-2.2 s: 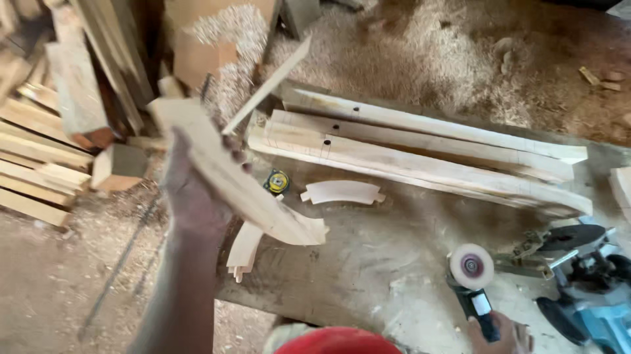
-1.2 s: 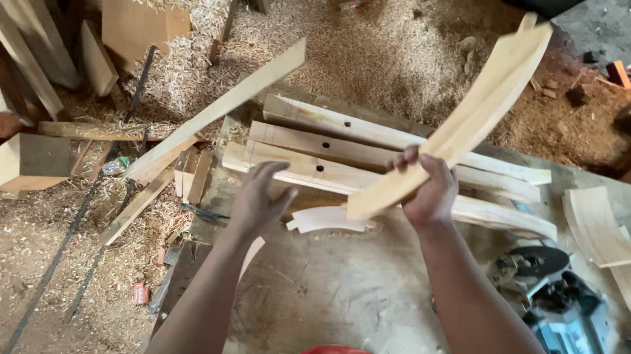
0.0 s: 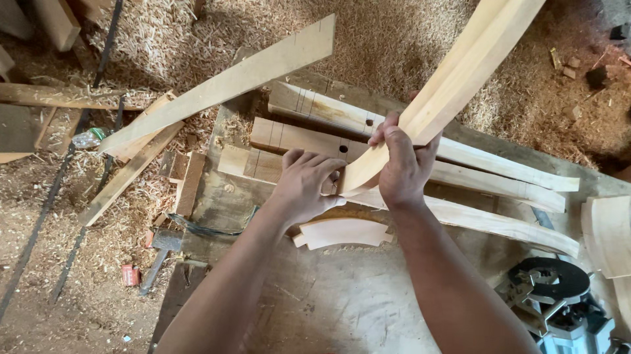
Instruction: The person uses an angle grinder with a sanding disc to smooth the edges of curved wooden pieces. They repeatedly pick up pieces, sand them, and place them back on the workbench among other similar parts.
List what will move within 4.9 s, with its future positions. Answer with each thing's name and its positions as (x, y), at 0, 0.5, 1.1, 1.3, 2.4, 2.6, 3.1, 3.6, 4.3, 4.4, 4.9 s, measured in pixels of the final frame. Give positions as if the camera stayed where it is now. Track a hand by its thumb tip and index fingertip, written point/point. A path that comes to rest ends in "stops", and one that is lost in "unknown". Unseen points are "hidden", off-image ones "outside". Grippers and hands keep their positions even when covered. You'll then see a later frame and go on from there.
long curved wooden piece with tenons: (444, 93) (444, 109) (448, 127) (443, 118) (431, 116) (436, 124) (439, 128) (431, 124) (437, 124) (438, 122) (414, 120)
left hand: (341, 204)/(342, 161) (343, 194)/(348, 163) (339, 190)/(350, 159) (343, 189)/(349, 160) (346, 190)/(351, 152) (339, 181)/(353, 153) (337, 179)/(349, 151) (338, 172)/(348, 145) (345, 178)/(353, 148) (344, 184)/(353, 151) (345, 194)/(353, 154)
right hand: (396, 128)/(414, 92) (391, 138)/(417, 96) (399, 140)/(434, 105) (393, 141)/(423, 96) (388, 143)/(413, 86) (399, 135)/(437, 96) (406, 142)/(456, 99) (397, 135)/(435, 97) (396, 139)/(444, 88) (394, 138)/(437, 84) (383, 135)/(410, 98)

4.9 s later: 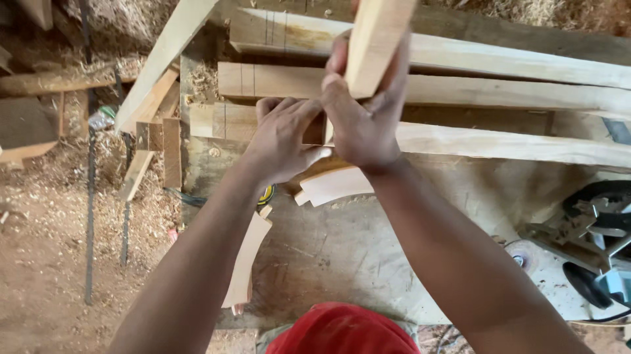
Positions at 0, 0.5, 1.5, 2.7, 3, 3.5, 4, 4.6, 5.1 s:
long curved wooden piece with tenons: (373, 49) (349, 34) (369, 22) (438, 192) (401, 214) (369, 196) (354, 193) (348, 189) (335, 185)
long wooden leg with drilled hole: (434, 90) (434, 90) (434, 90) (434, 90) (389, 117) (385, 110) (383, 110) (383, 100) (382, 99)
left hand: (320, 151)/(324, 102) (318, 143)/(308, 96) (316, 130)/(298, 99) (302, 127)/(293, 88) (305, 117)/(310, 71) (314, 123)/(325, 76) (316, 118)/(316, 93) (314, 113)/(319, 89) (314, 115)/(321, 76)
right hand: (332, 77)/(363, 15) (306, 74)/(316, 42) (331, 74)/(338, 50) (458, 198)/(418, 216) (417, 208)/(389, 215) (385, 170)/(348, 205) (356, 127)/(328, 155) (350, 125)/(317, 156) (338, 119)/(325, 119)

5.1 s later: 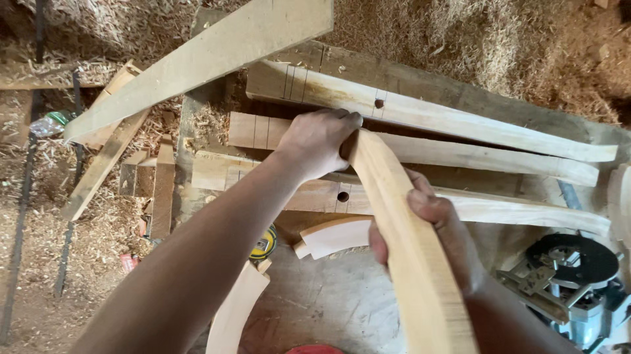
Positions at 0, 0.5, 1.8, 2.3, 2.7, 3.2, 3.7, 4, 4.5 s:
long curved wooden piece with tenons: (414, 251) (406, 253) (345, 201) (348, 203) (351, 205) (354, 207) (439, 336) stops
long wooden leg with drilled hole: (419, 151) (446, 161) (591, 127) (572, 100) (582, 96) (598, 117) (514, 232) (485, 263) (464, 243)
left hand: (345, 160)/(352, 124) (343, 158)/(352, 116) (331, 140)/(336, 115) (328, 140)/(339, 115) (335, 138)/(340, 115) (332, 151)/(342, 115) (332, 144)/(345, 101) (334, 143)/(348, 112) (336, 136)/(350, 101)
right hand: (425, 193)/(384, 179) (445, 175)/(420, 148) (345, 294)/(338, 294) unknown

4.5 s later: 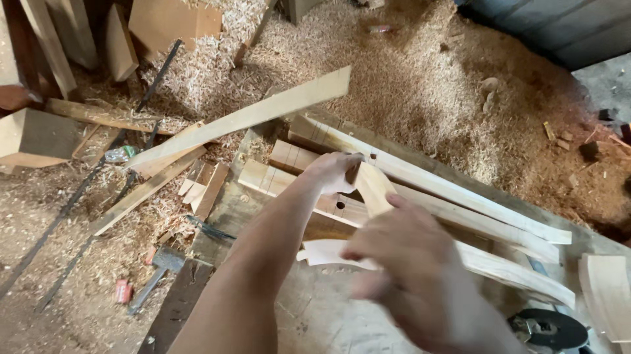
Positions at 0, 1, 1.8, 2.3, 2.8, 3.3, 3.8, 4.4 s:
long curved wooden piece with tenons: (380, 202) (380, 202) (366, 305) outside outside outside outside outside
long wooden leg with drilled hole: (419, 200) (426, 205) (482, 186) (487, 324) (477, 346) outside (504, 335) outside
left hand: (351, 187)/(363, 166) (273, 246)/(270, 231) (302, 342)/(286, 288) outside outside outside outside outside
right hand: (361, 271)/(363, 245) (397, 211)/(399, 186) (471, 204)/(509, 168) (496, 286)/(595, 309) (487, 297)/(585, 324) (505, 306)/outside (497, 284)/(605, 312) (504, 311)/(614, 334)

